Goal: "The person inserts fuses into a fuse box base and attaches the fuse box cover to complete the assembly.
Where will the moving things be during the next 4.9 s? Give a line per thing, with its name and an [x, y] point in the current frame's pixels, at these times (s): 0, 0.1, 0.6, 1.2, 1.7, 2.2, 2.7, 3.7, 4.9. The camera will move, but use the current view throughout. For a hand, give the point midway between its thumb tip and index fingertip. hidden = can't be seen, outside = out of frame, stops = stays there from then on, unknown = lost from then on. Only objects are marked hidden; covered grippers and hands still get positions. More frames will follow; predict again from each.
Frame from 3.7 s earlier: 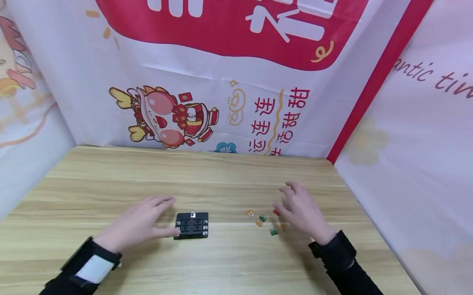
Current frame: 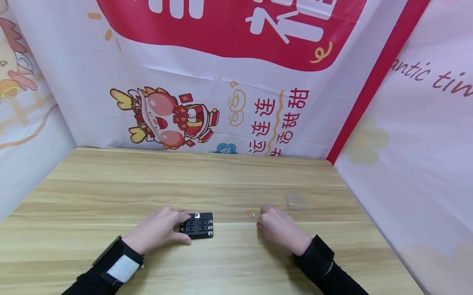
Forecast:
orange blade fuse: [258, 224] [258, 223] [256, 220] [254, 216] [252, 216] [250, 216] [249, 217] [243, 218] [217, 216]
right hand: [257, 226] [259, 225] [260, 223] [256, 220] [252, 220] [248, 217] [246, 220] [240, 219] [214, 218]

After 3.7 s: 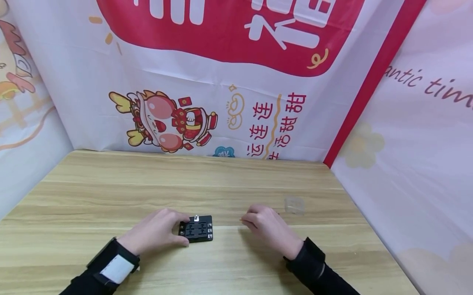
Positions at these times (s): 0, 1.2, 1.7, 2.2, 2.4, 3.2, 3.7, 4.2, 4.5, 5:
orange blade fuse: [242, 220] [216, 218] [210, 218] [201, 219] [196, 219] [187, 221] stops
right hand: [239, 221] [213, 220] [207, 221] [198, 222] [194, 222] [186, 221] stops

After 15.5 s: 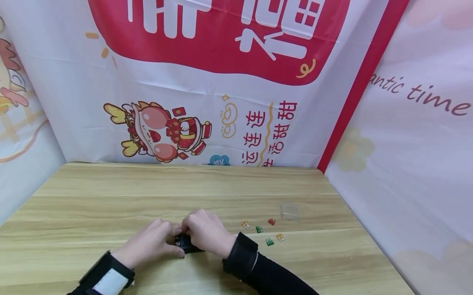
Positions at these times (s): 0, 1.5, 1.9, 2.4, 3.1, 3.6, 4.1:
right hand: [184, 231] [187, 232] [186, 233] [185, 232] [184, 231] [194, 224] [196, 223]

